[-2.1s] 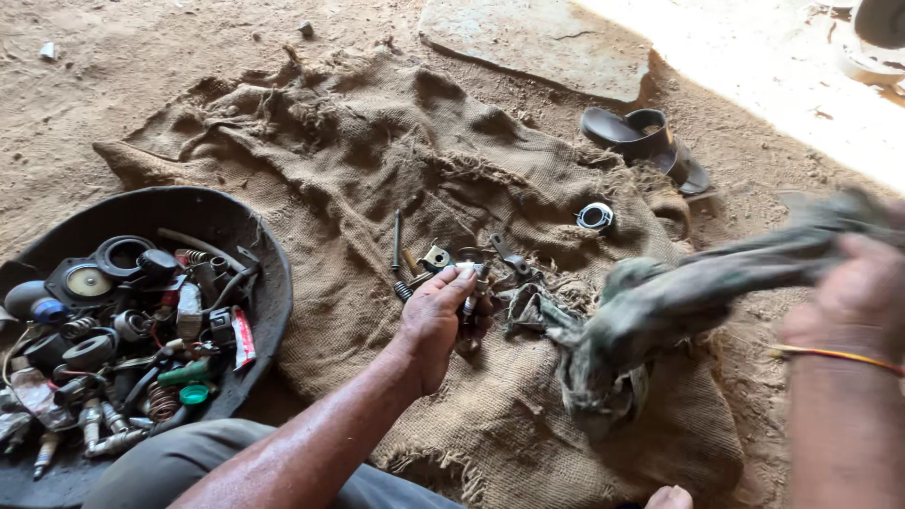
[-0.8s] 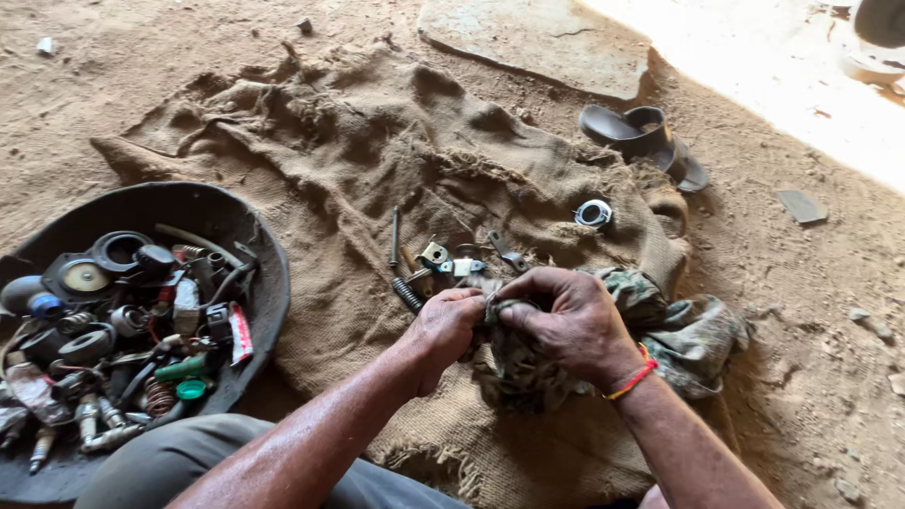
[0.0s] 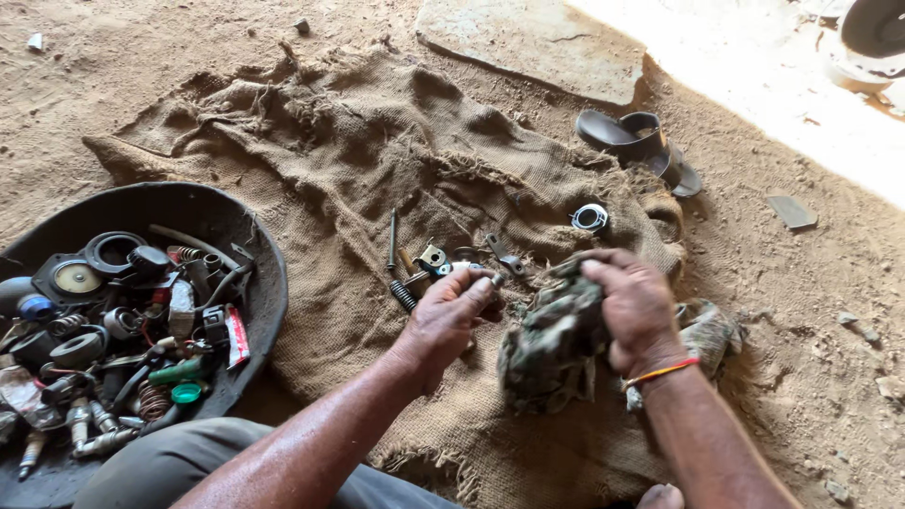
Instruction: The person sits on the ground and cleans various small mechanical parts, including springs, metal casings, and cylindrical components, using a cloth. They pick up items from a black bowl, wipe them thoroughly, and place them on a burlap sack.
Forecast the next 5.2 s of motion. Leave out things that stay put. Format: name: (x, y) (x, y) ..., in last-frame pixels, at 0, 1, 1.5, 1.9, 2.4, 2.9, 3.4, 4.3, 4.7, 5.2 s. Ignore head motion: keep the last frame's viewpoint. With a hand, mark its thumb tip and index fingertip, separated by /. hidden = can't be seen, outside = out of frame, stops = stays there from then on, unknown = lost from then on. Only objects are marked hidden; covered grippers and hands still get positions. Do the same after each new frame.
camouflage cloth rag: (580, 332) (632, 338) (631, 340) (635, 335) (630, 335) (583, 336) (585, 336) (595, 338) (584, 332) (620, 350)
spark plug: (478, 274) (491, 296) (497, 303) (502, 307) (508, 312) (434, 257) (433, 277) (457, 283) (457, 283) hidden
steel ball bearing: hidden hidden hidden hidden hidden hidden hidden hidden (184, 232) (496, 299)
left hand: (489, 282)/(502, 287) (499, 288)/(502, 290) (511, 301)/(513, 298) (501, 289)/(500, 299) (516, 313)/(504, 305) (447, 260)/(434, 253) (454, 281)/(430, 258) (140, 309)/(111, 318) (166, 227)/(179, 230) (502, 289)/(505, 283)
right hand: (589, 264)/(581, 261) (514, 299)/(507, 292) (533, 299)/(529, 303) (517, 290)/(508, 297) (518, 295)/(516, 318) (597, 254)/(588, 267) (598, 248)/(592, 269) (600, 239)/(605, 278) (606, 248)/(605, 241) (696, 260)/(684, 274)

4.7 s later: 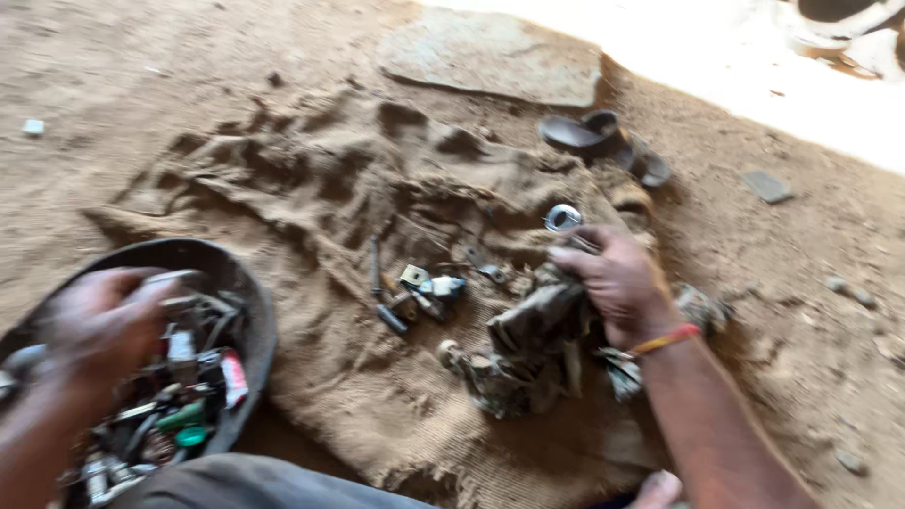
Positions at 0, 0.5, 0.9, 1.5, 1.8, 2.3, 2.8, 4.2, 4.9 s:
camouflage cloth rag: (552, 332) (586, 345) (610, 334) (574, 330) (588, 328) (597, 325) (592, 328) (591, 330) (583, 326)
steel ball bearing: (170, 287) (465, 311) (470, 314) (460, 319) (457, 312) (473, 305) (480, 306) (473, 315) (471, 317)
left hand: (151, 285)/(165, 286) (469, 301)/(472, 295) (472, 305)/(463, 287) (459, 305)/(442, 287) (455, 299)/(449, 285) (451, 300)/(464, 287) (454, 310)/(472, 293) (465, 305)/(468, 300) (471, 306)/(460, 317)
right hand: (560, 250)/(560, 242) (644, 249)/(634, 265) (491, 316)/(471, 294) (464, 368)/(449, 269) (465, 349)/(460, 272) (491, 308)/(492, 272) (470, 327)/(480, 288) (459, 337)/(476, 298) (460, 317)/(452, 293)

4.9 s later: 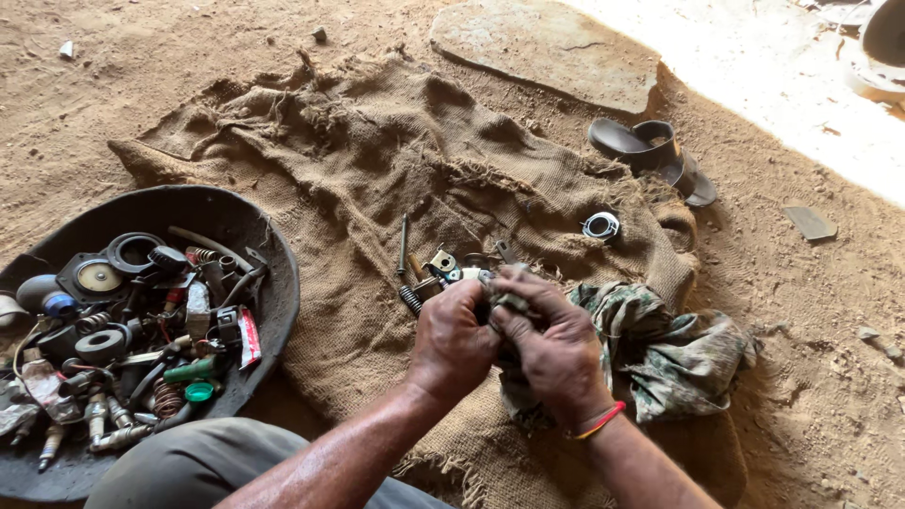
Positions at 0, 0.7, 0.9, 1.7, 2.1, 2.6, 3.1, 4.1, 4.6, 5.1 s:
camouflage cloth rag: (633, 342) (635, 343) (642, 341) (626, 340) (640, 340) (624, 343) (567, 346) (603, 333) (609, 334) (603, 327)
steel ball bearing: (508, 314) (507, 317) (512, 311) (491, 321) (523, 310) (493, 324) (499, 300) hidden hidden hidden
left hand: (507, 302)/(494, 311) (510, 317)/(499, 319) (520, 317)/(511, 317) (505, 308)/(501, 305) (537, 317)/(519, 305) (510, 324)/(506, 316) (481, 279)/(499, 292) (437, 290)/(456, 286) (478, 311)/(494, 316) (491, 306)/(497, 321)
right hand: (501, 313)/(495, 286) (526, 295)/(512, 294) (538, 295)/(525, 299) (510, 304)/(499, 295) (548, 285)/(530, 278) (520, 299)/(502, 301) (582, 272)/(555, 280) (463, 381)/(453, 307) (497, 352)/(507, 277) (511, 349)/(510, 302)

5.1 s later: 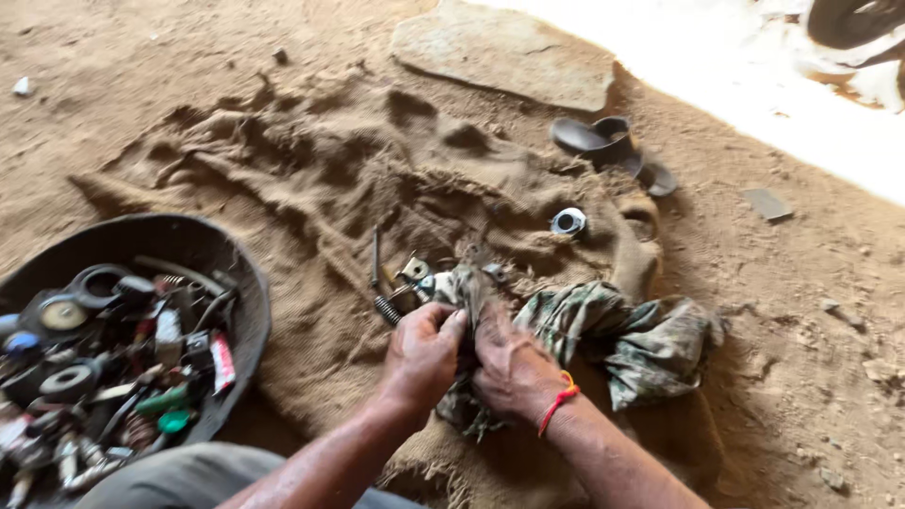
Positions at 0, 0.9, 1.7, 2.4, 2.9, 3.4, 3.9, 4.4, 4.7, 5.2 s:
camouflage cloth rag: (577, 325) (565, 354) (559, 324) (570, 332) (599, 346) (567, 355) (576, 349) (601, 352) (616, 355) (598, 336)
steel ball bearing: hidden hidden hidden hidden (444, 332) (450, 331) (474, 342) (498, 353) (512, 360) (465, 332)
left hand: (464, 313)/(472, 327) (423, 290)/(467, 285) (402, 272)/(446, 265) (411, 275)/(451, 270) (431, 288)/(473, 289) (396, 269)/(478, 285) (409, 279)/(492, 321) (440, 298)/(524, 326) (518, 367)/(529, 337) (462, 298)/(481, 321)
right hand: (490, 354)/(486, 308) (419, 359)/(436, 294) (368, 426)/(416, 309) (390, 394)/(417, 300) (508, 304)/(491, 274) (559, 309)/(556, 315) (453, 376)/(450, 326) (489, 338)/(488, 342) (517, 317)/(514, 319) (652, 254)/(650, 248)

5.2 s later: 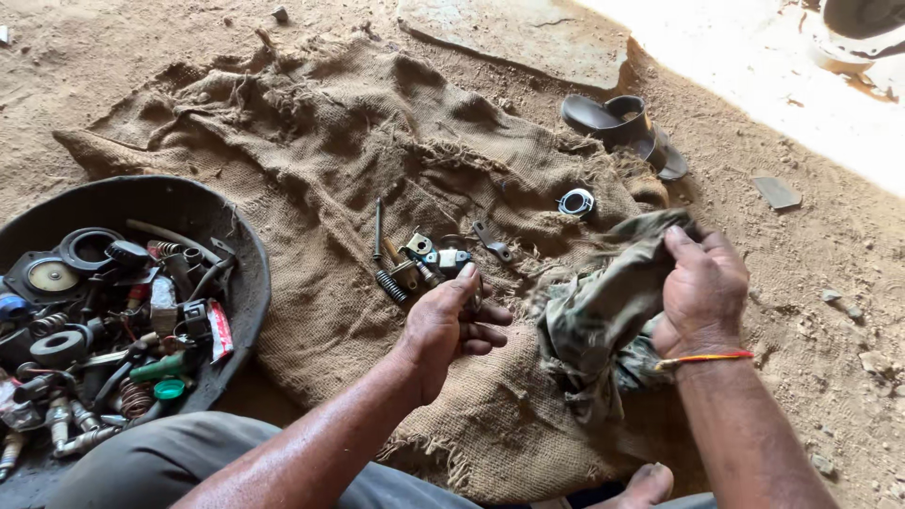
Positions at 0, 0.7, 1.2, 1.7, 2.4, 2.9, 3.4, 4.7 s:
camouflage cloth rag: (605, 311) (578, 316) (619, 322) (603, 313) (623, 321) (623, 324) (616, 327) (564, 333)
steel ball bearing: (470, 303) (503, 313) hidden hidden hidden (491, 291) hidden hidden
left hand: (469, 268)/(486, 292) (512, 321)/(512, 309) (504, 323)/(480, 329) (473, 288)/(465, 308) (506, 314)/(492, 304) (497, 304)/(490, 287) (489, 286)/(509, 274) (518, 328)/(511, 282)
right hand: (666, 229)/(665, 222) (568, 278)/(582, 283) (481, 320)/(501, 312) (453, 337)/(473, 279) (508, 296)/(494, 285) (508, 293)/(502, 287) (501, 292)/(503, 276) (563, 272)/(562, 267)

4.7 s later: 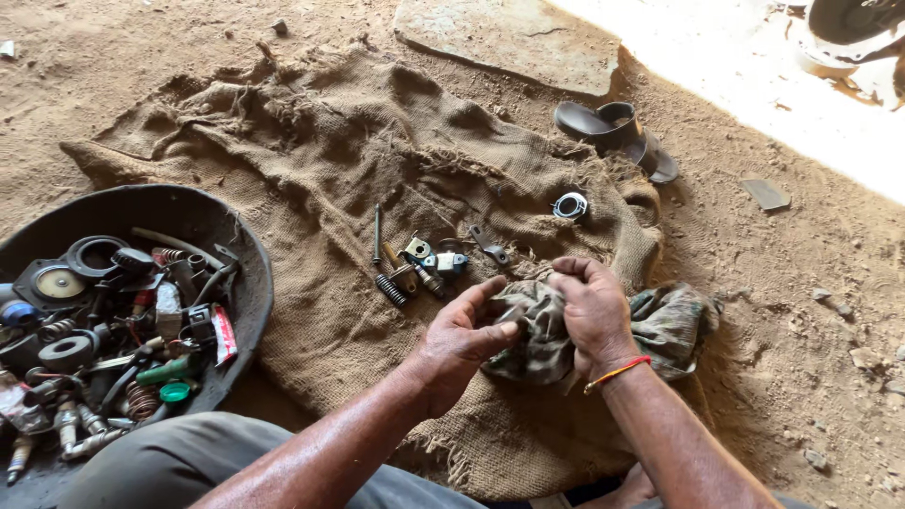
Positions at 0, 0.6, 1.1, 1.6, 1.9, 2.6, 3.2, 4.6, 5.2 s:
camouflage cloth rag: (559, 332) (611, 325) (599, 330) (594, 327) (598, 334) (600, 334) (600, 332) (598, 336) (610, 340)
steel ball bearing: hidden hidden (471, 319) (472, 317) (491, 305) (490, 305) (502, 303) hidden (471, 286)
left hand: (513, 327)/(506, 282) (500, 327)/(503, 323) (492, 307)/(492, 297) (485, 304)/(479, 306) (500, 310)/(497, 293) (502, 311)/(500, 293) (512, 316)/(503, 300) (493, 302)/(487, 301) (463, 269)/(480, 273)
right hand: (557, 273)/(555, 268) (491, 305)/(492, 298) (497, 291)/(479, 302) (490, 293)/(483, 277) (520, 285)/(482, 289) (516, 279)/(472, 283) (524, 276)/(485, 284) (497, 281)/(475, 272) (523, 277)/(510, 293)

